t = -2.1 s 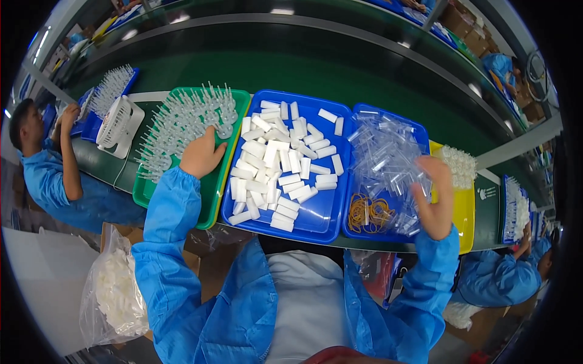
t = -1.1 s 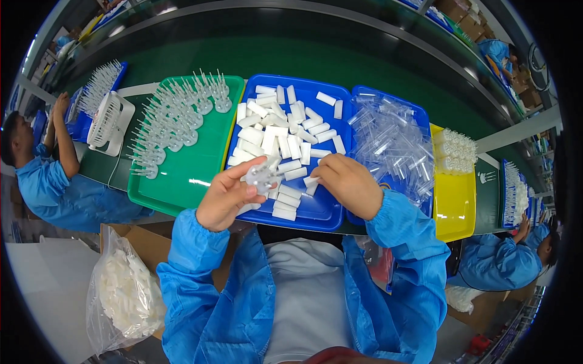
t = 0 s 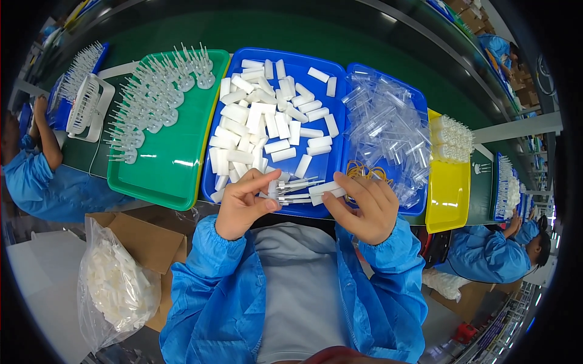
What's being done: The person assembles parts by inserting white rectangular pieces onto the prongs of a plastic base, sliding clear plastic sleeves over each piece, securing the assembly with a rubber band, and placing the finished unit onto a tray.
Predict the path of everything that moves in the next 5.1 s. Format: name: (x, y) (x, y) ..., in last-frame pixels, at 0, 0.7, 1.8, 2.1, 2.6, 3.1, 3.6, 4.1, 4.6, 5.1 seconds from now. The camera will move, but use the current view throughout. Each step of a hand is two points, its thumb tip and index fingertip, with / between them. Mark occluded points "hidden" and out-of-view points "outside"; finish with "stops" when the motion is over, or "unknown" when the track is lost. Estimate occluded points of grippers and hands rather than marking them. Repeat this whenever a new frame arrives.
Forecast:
pronged plastic base: (277, 190) (279, 193) (287, 207) (268, 202) (265, 192) (266, 192) (283, 206) (277, 201) (263, 191) (265, 193)
white rectangular piece: (326, 191) (325, 195) (301, 211) (284, 215) (286, 200) (286, 201) (296, 216) (295, 215) (281, 202) (285, 202)
white rectangular piece: (303, 166) (303, 166) (303, 166) (303, 166) (303, 175) (319, 186) (295, 202) (295, 205) (281, 195) (285, 195)
white rectangular piece: (319, 150) (319, 150) (319, 150) (319, 150) (319, 150) (319, 150) (319, 150) (319, 150) (316, 169) (329, 189)
left hand: (278, 204)/(279, 171) (281, 202)/(283, 173) (287, 216)/(297, 191) (267, 217)/(276, 186) (265, 203)/(266, 178) (267, 203)/(265, 179) (284, 214)/(287, 190) (278, 211)/(282, 179) (262, 204)/(264, 173) (267, 203)/(268, 176)
right hand: (339, 200)/(329, 194) (336, 202)/(326, 199) (325, 223)/(313, 213) (328, 190)/(313, 175) (320, 183)/(317, 174) (341, 197)/(331, 187) (325, 214)/(312, 203) (320, 196)/(313, 177) (326, 174)/(321, 165) (340, 196)/(344, 187)

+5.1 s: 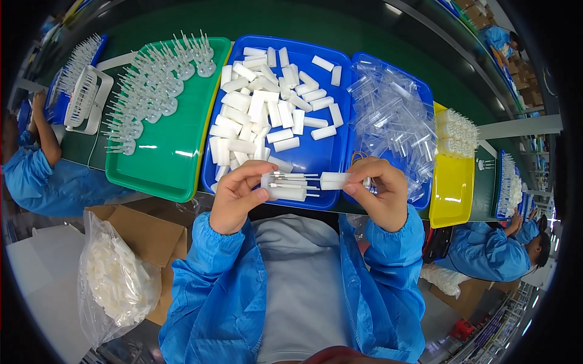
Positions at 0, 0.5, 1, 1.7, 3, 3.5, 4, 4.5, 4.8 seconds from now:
pronged plastic base: (268, 184) (274, 188) (278, 190) (280, 192) (282, 188) (281, 192) (280, 189) (279, 180) (282, 184)
white rectangular piece: (288, 194) (294, 199) (299, 199) (300, 202) (304, 187) (303, 194) (303, 193) (303, 189) (304, 195)
white rectangular piece: (289, 187) (293, 189) (297, 187) hidden (294, 171) (296, 180) (299, 180) (301, 171) (303, 174)
white rectangular piece: (335, 181) (324, 192) (325, 193) (315, 193) (300, 180) (300, 187) (302, 187) (301, 183) (304, 190)
white rectangular piece: (323, 133) (323, 133) (323, 133) (323, 133) (319, 133) (323, 147) (325, 203) (347, 186) (349, 179)
left hand: (269, 195)/(270, 166) (277, 201)/(276, 173) (281, 202)/(280, 177) (283, 204)/(282, 179) (272, 186)/(283, 173) (273, 190)/(286, 173) (276, 190)/(284, 173) (281, 192)/(284, 161) (283, 198)/(287, 164)
right hand: (345, 188)/(350, 178) (336, 205)/(340, 194) (336, 201)/(338, 193) (328, 205)/(327, 188) (333, 144)/(326, 128) (331, 153)/(330, 142) (328, 204)/(330, 196) (348, 187)/(357, 182) (357, 184)/(360, 174)

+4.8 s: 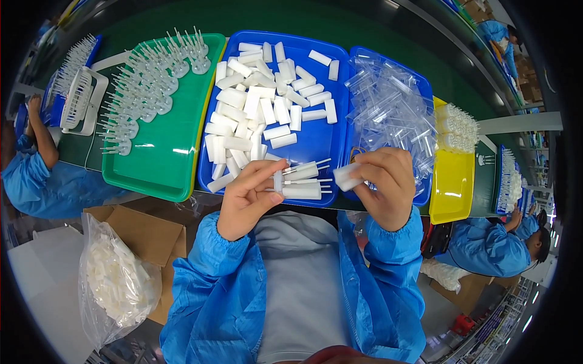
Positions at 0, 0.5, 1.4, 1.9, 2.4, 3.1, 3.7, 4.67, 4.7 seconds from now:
pronged plastic base: (279, 182) (276, 181) (286, 191) (288, 193) (282, 197) (262, 182) (263, 182) (276, 191) (276, 191)
white rectangular piece: (302, 193) (299, 190) (307, 204) (309, 206) (302, 212) (287, 194) (287, 191) (299, 202) (298, 202)
white rectangular piece: (301, 171) (297, 169) (307, 181) hidden hidden hidden hidden hidden hidden
white rectangular piece: (347, 177) (342, 176) (332, 188) (317, 191) (298, 198) (284, 185) (286, 186) hidden hidden
white rectangular piece: (283, 140) (283, 140) (283, 140) (283, 140) (283, 140) (296, 145) (330, 171) (314, 188) (312, 188)
left hand: (281, 196)/(284, 161) (278, 195)/(280, 159) (286, 203)/(292, 170) (288, 207)/(296, 174) (284, 210)/(290, 180) (268, 197)/(265, 165) (272, 198)/(269, 165) (282, 206)/(283, 173) (282, 206)/(283, 173)
right hand: (356, 181)/(359, 171) (352, 188)/(341, 172) (348, 194)/(338, 184) (342, 206)/(329, 194) (328, 204)/(312, 191) (305, 153)/(309, 143) (348, 173)/(351, 166) (331, 186)/(321, 173) (331, 188)/(320, 172)

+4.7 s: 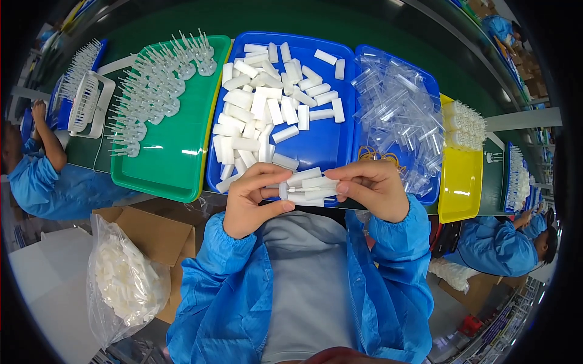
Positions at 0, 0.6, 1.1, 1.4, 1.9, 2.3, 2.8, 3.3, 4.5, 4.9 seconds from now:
white rectangular piece: (321, 187) (309, 191) (290, 182) (296, 184) hidden hidden hidden hidden hidden hidden
clear plastic sleeve: hidden hidden hidden hidden (375, 179) (331, 198) (324, 204) (336, 197) (327, 194) (325, 195)
left hand: (291, 206)/(291, 173) (295, 209)/(298, 176) (281, 201)/(289, 166) (286, 202)/(293, 172) (292, 207)/(298, 181) (299, 209)/(303, 184) (301, 211)/(300, 188) (304, 212)/(302, 191) (305, 204)/(304, 191) (302, 200)/(301, 192)
right hand: (339, 187)/(328, 172) (330, 199)/(315, 185) (397, 157)/(389, 144) (389, 155)/(385, 143) (374, 185)/(387, 162) (328, 211)/(337, 184) (317, 219)/(322, 190) (342, 200)/(360, 188) (336, 210)/(343, 190) (331, 210)/(337, 193)

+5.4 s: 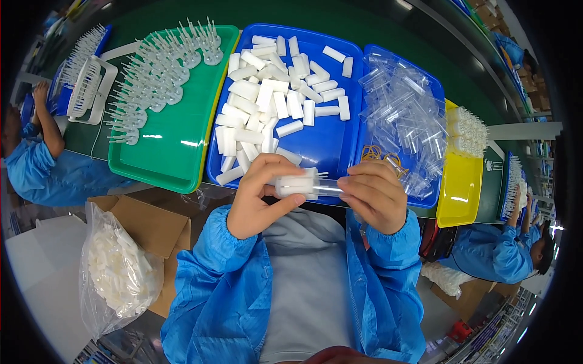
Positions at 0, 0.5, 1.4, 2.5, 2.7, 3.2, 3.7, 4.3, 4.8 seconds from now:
pronged plastic base: (279, 186) (282, 188) (281, 197) (291, 192) (291, 193) (289, 193) (290, 194) (288, 192) (277, 189)
clear plastic sleeve: (323, 187) (308, 184) (300, 197) hidden hidden hidden hidden hidden hidden
clear plastic sleeve: hidden hidden hidden (338, 194) (327, 198) (337, 196) (340, 192) (336, 194) (323, 192)
left hand: (300, 197)/(301, 170) (271, 171)/(294, 160) (280, 204)/(283, 184) (303, 210)/(308, 183) (308, 209)/(310, 185) (308, 209)/(308, 187) (311, 210)/(311, 189) (312, 200)/(312, 189) (290, 191)/(294, 168)
right hand: (344, 199)/(344, 183) (336, 197)/(334, 181) (370, 178)/(371, 160) (332, 208)/(347, 178) (321, 215)/(335, 184) (337, 214)/(339, 189) (342, 210)/(345, 183) (339, 207)/(347, 185) (341, 203)/(342, 186)

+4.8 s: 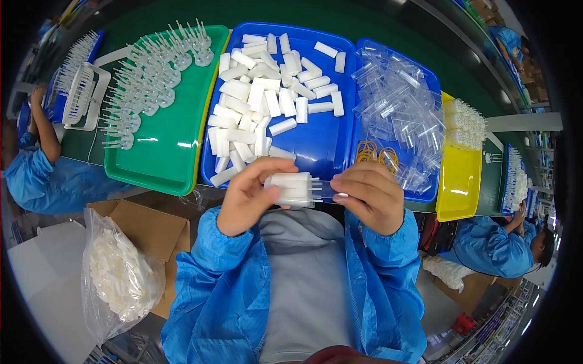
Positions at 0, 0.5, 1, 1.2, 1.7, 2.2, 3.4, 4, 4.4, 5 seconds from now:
pronged plastic base: (271, 188) (275, 203) (281, 201) (276, 195) (278, 193) (282, 194) (283, 194) (277, 192) (267, 195) (290, 206)
clear plastic sleeve: (318, 190) (297, 199) (301, 211) (299, 205) hidden hidden hidden hidden hidden hidden
clear plastic sleeve: hidden hidden hidden hidden (411, 155) (330, 191) (331, 193) (326, 195) (317, 188) (311, 191)
left hand: (284, 190)/(288, 167) (264, 192)/(298, 187) (276, 200)/(290, 196) (288, 207)/(292, 181) (296, 207)/(304, 169) (300, 212)/(304, 182) (304, 208)/(306, 188) (302, 203)/(303, 186) (259, 187)/(282, 165) (285, 192)/(296, 190)
right hand: (337, 201)/(337, 183) (316, 211)/(315, 193) (368, 181)/(370, 161) (387, 162)/(391, 148) (395, 155)/(408, 141) (341, 203)/(345, 178) (339, 204)/(341, 183) (336, 204)/(339, 187) (337, 199)/(339, 181) (344, 206)/(342, 186)

